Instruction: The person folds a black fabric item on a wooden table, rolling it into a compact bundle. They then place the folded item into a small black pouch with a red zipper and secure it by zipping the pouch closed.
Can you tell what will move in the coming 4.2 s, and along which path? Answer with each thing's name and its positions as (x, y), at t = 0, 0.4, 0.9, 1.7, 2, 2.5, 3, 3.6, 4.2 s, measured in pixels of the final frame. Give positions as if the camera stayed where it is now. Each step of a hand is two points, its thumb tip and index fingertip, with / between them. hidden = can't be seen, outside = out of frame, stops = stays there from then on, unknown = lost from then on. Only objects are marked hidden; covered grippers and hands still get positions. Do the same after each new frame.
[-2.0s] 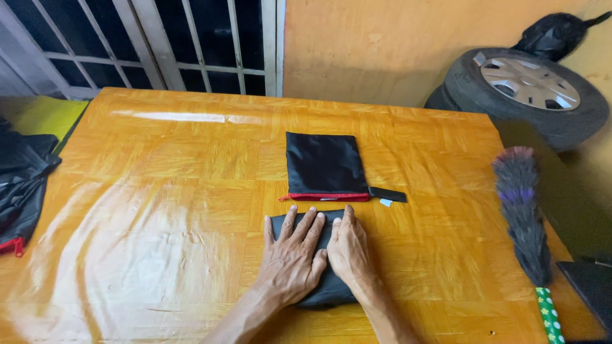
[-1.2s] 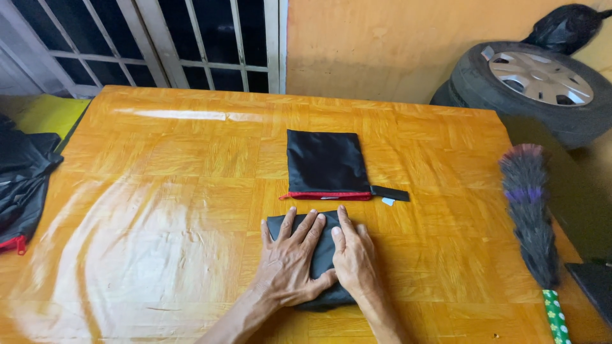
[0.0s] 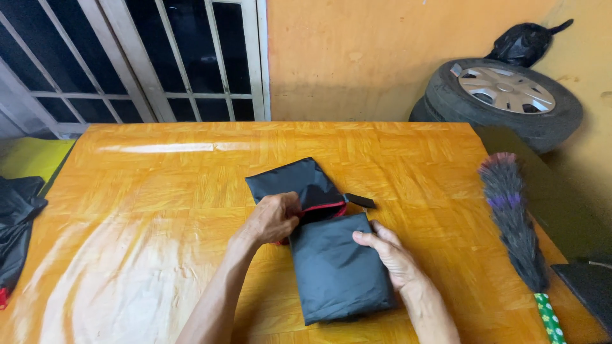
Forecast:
folded black fabric bundle: (340, 269) (340, 249) (334, 238) (330, 246) (331, 249) (330, 250) (327, 252) (323, 256) (308, 241)
black pouch with red zipper: (298, 189) (278, 192) (267, 204) (267, 224) (263, 223) (264, 219) (257, 208) (273, 191) (310, 164)
left hand: (289, 219)/(295, 216) (290, 224)/(294, 221) (297, 217)/(286, 208) (286, 197)/(282, 193) (290, 201)/(294, 201) (284, 219)/(285, 205) (278, 209)/(280, 196) (317, 209)/(290, 193) (311, 219)/(288, 176)
right hand: (355, 235)/(349, 223) (341, 214)/(343, 198) (325, 206)/(328, 190) (308, 229)/(311, 210) (303, 228)/(303, 209) (306, 221)/(303, 202) (304, 224)/(300, 208) (320, 209)/(333, 192) (349, 217)/(397, 159)

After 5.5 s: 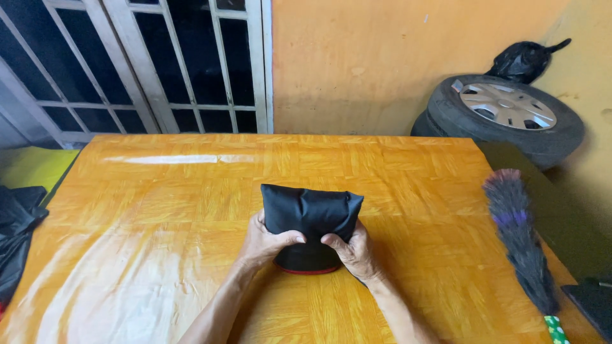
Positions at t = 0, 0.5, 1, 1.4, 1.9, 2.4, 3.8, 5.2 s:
black pouch with red zipper: (311, 227) (311, 225) (316, 205) (316, 207) (313, 218) (310, 237) (336, 238) (339, 237)
left hand: (305, 239)/(293, 219) (306, 227)/(283, 212) (288, 230)/(288, 216) (287, 240)/(282, 235) (293, 260)/(296, 252) (323, 252)/(300, 206) (332, 254)/(332, 227) (326, 235)/(292, 205)
right hand: (324, 236)/(333, 214) (327, 217)/(346, 201) (330, 237)/(334, 221) (343, 237)/(338, 222) (325, 231)/(328, 211) (306, 224)/(309, 200) (366, 200)/(363, 190) (359, 206)/(369, 199)

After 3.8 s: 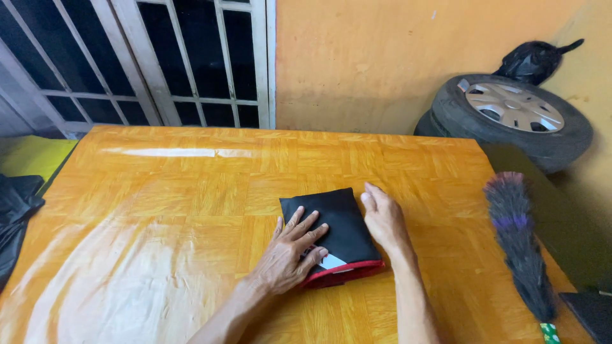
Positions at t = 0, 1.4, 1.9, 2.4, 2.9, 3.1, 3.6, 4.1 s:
folded black fabric bundle: hidden hidden hidden hidden (317, 216) (317, 220) (334, 228) (335, 235)
black pouch with red zipper: (329, 235) (333, 234) (330, 219) (300, 271) (315, 250) (315, 252) (330, 257) (335, 261)
left hand: (324, 252)/(326, 224) (318, 232)/(286, 201) (326, 235)/(290, 218) (308, 255)/(297, 226) (307, 248)/(289, 214) (311, 255)/(298, 204) (322, 257)/(320, 258) (315, 269)/(325, 281)
right hand: (361, 198)/(359, 187) (354, 204)/(365, 197) (340, 224)/(389, 175) (331, 268)/(330, 202) (325, 228)/(328, 219) (329, 235)/(327, 226) (330, 254)/(329, 251) (336, 265)/(334, 269)

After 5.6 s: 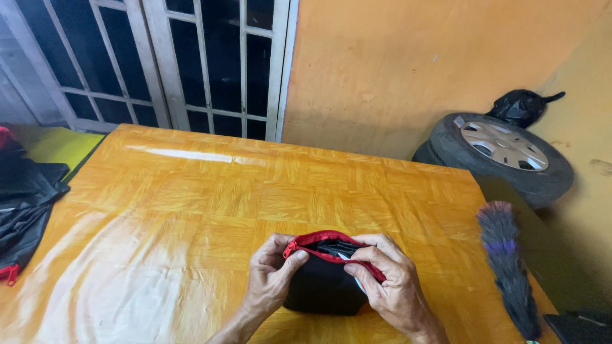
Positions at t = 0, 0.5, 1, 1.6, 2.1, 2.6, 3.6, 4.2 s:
black pouch with red zipper: (326, 277) (323, 281) (321, 281) (320, 291) (327, 288) (329, 289) (324, 292) (317, 292)
left hand: (305, 252)/(302, 246) (305, 255)/(303, 246) (300, 255)/(300, 248) (299, 257)/(300, 253) (303, 258)/(306, 252) (301, 254)/(301, 253) (317, 284)/(301, 264) (313, 280)/(301, 270)
right hand: (348, 265)/(349, 260) (342, 266)/(342, 265) (338, 269)/(342, 277) (290, 255)/(279, 259) (296, 249)/(291, 254) (304, 251)/(314, 257) (335, 285)/(338, 286) (337, 274)/(336, 279)

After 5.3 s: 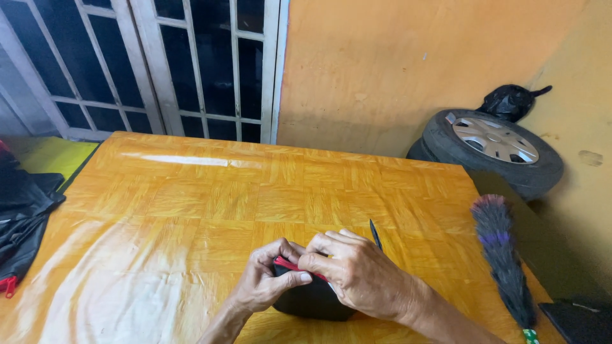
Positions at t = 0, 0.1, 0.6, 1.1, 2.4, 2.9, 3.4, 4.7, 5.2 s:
left hand: (310, 277)/(299, 269) (310, 277)/(298, 270) (311, 278)/(300, 268) (315, 285)/(307, 254) (309, 273)/(293, 260) (308, 273)/(286, 270) (303, 269)/(283, 261) (335, 284)/(327, 272) (338, 277)/(326, 271)
right hand: (316, 268)/(303, 271) (308, 264)/(302, 265) (324, 287)/(328, 279) (327, 283)/(328, 283) (309, 271)/(299, 263) (320, 266)/(323, 263) (357, 294)/(359, 270) (344, 266)/(348, 266) (379, 263)/(380, 267)

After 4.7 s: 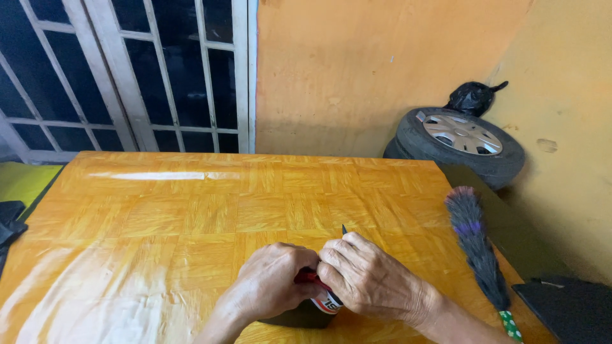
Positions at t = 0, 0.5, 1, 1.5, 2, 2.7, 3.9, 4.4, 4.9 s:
black pouch with red zipper: (302, 302) (308, 297) (295, 277) (284, 292) (282, 279) (280, 238) (276, 236) (296, 240) (290, 242)
left hand: (318, 291)/(309, 280) (320, 284)/(308, 279) (310, 228)/(294, 234) (290, 236)/(288, 236) (287, 224)/(274, 213) (276, 219)/(253, 188) (266, 217)/(247, 204) (313, 252)/(312, 223) (301, 260)/(284, 213)
right hand: (322, 273)/(328, 272) (357, 267)/(359, 270) (333, 245)/(327, 234) (274, 263)/(294, 235) (297, 245)/(301, 249) (309, 199)/(316, 187) (283, 223)/(292, 205) (325, 200)/(314, 209) (285, 225)/(294, 211)

